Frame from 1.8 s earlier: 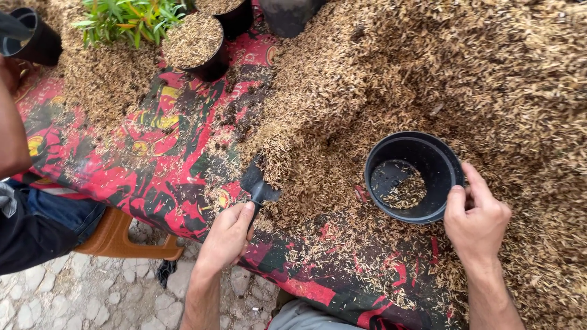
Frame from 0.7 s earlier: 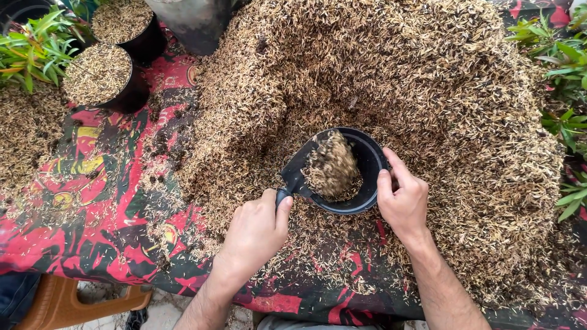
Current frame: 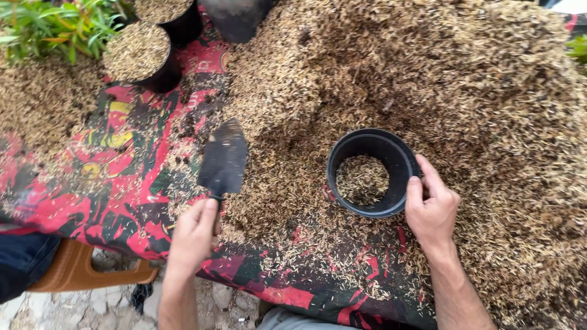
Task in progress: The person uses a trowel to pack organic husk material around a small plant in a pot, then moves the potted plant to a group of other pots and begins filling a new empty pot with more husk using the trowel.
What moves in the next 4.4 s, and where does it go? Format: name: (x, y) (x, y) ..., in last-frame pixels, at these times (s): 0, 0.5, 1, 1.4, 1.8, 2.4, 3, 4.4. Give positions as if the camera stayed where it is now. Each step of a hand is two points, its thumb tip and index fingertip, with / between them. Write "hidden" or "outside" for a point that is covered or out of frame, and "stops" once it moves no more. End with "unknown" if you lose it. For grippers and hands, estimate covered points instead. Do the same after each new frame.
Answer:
small black garden trowel: (219, 182) (172, 199) (207, 187) (206, 186) (215, 183) (269, 174) (328, 170) (172, 160)
left hand: (213, 203)/(218, 223) (168, 212)/(174, 227) (206, 194)/(211, 211) (203, 195)/(207, 216) (209, 193)/(207, 216) (261, 189)/(260, 209) (321, 187)/(306, 191) (172, 170)/(172, 182)

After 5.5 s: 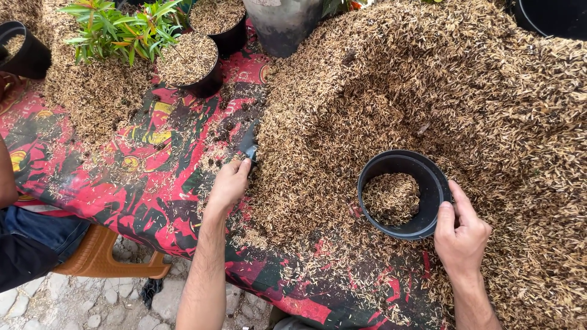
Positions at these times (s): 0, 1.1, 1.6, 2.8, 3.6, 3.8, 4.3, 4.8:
small black garden trowel: (249, 152) (298, 155) (354, 179) (211, 148) (252, 140) (254, 139) (254, 135) (259, 128)
left hand: (248, 161)/(247, 178) (287, 168)/(291, 190) (346, 195)/(335, 203) (209, 157)/(208, 170) (251, 150)/(255, 161) (252, 149)/(255, 163) (251, 145)/(254, 160) (256, 136)/(255, 155)

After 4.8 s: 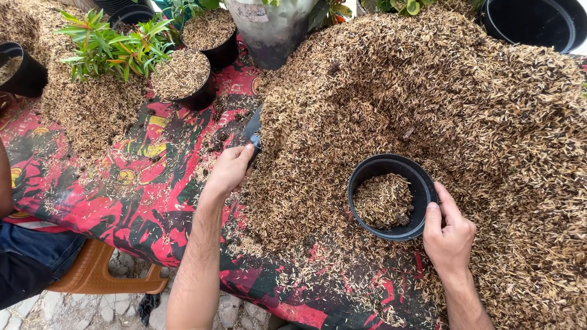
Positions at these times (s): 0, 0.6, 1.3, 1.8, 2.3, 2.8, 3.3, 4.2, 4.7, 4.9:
small black garden trowel: (255, 138) (283, 137) (351, 192) (329, 175) (219, 129) (252, 127) (252, 123) (270, 121) (325, 146) (344, 164)
left hand: (252, 146)/(252, 164) (275, 148)/(281, 164) (348, 209)/(333, 212) (314, 196)/(305, 190) (217, 138)/(217, 151) (252, 133)/(257, 144) (251, 131)/(254, 137) (263, 127)/(265, 147) (310, 158)/(307, 179) (328, 177)/(324, 194)
right hand: (434, 205)/(440, 183) (434, 209)/(434, 186) (437, 214)/(436, 190) (436, 215)/(434, 192) (433, 211)/(439, 188) (431, 210)/(437, 188) (430, 206)/(436, 185) (430, 204)/(429, 182) stops

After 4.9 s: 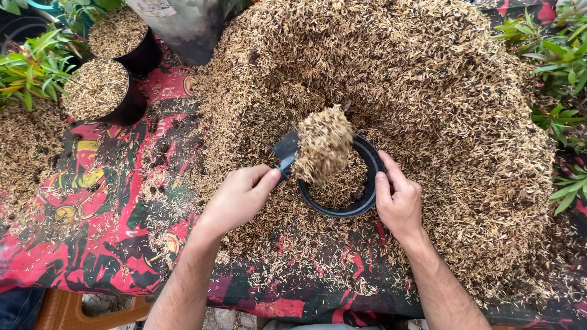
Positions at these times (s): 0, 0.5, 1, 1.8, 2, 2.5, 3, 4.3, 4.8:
small black garden trowel: (289, 158) (305, 174) (178, 110) (183, 99) (187, 99) (191, 98) (192, 92) (226, 83) (278, 134)
left hand: (275, 175)/(276, 193) (292, 193)/(278, 192) (175, 133)/(183, 150) (183, 108)/(185, 118) (188, 109)/(192, 119) (192, 107)/(199, 118) (189, 97)/(199, 113) (217, 89)/(226, 113) (266, 143)/(267, 166)

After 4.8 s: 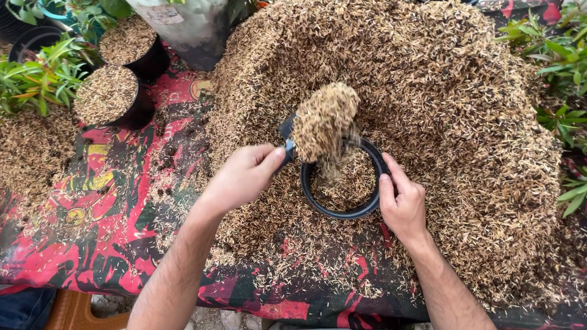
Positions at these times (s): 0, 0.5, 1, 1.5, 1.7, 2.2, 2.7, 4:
small black garden trowel: (292, 142) (297, 176) (314, 163) (331, 155) (364, 159) (350, 173) (325, 191) (340, 188)
round black plastic pot: (344, 178) (343, 179) (335, 177) (329, 187) (333, 173) (336, 174) (340, 182) (350, 188)
left hand: (280, 152)/(281, 174) (293, 190)/(282, 192) (299, 173)/(296, 158) (329, 147)/(309, 104) (302, 169)/(293, 149) (297, 167)/(302, 148) (300, 175)/(304, 155) (312, 164)/(322, 151)
right hand: (384, 180)/(380, 157) (384, 181)/(379, 160) (358, 175)/(358, 144) (324, 148)/(322, 125) (367, 145)/(384, 137) (400, 158)/(396, 191) (342, 194)/(353, 219) (361, 181)/(373, 206)

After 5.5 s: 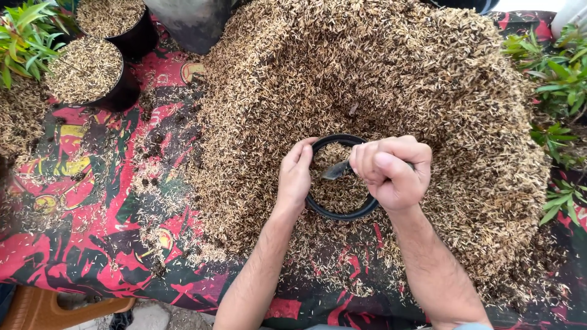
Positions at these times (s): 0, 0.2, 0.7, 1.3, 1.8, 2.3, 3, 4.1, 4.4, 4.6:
small black garden trowel: (350, 168) (344, 170) (368, 166) (342, 173) (367, 174) (368, 177) (345, 180) (348, 176) (380, 168) (353, 175)
left hand: (306, 148)/(316, 139) (310, 153)/(321, 143) (300, 160)/(306, 146) (314, 154)/(324, 143) (304, 153)/(314, 141) (304, 157)/(315, 145) (317, 152)/(325, 142) (312, 150)/(325, 141) (302, 163)/(311, 149) (302, 162)/(313, 150)
right hand: (374, 159)/(384, 184) (361, 161)/(371, 188) (403, 165)/(407, 191) (361, 157)/(373, 183) (409, 173)/(414, 200) (407, 179)/(408, 206) (361, 171)/(368, 199) (371, 158)/(377, 185) (423, 154)/(425, 186) (379, 154)/(382, 183)

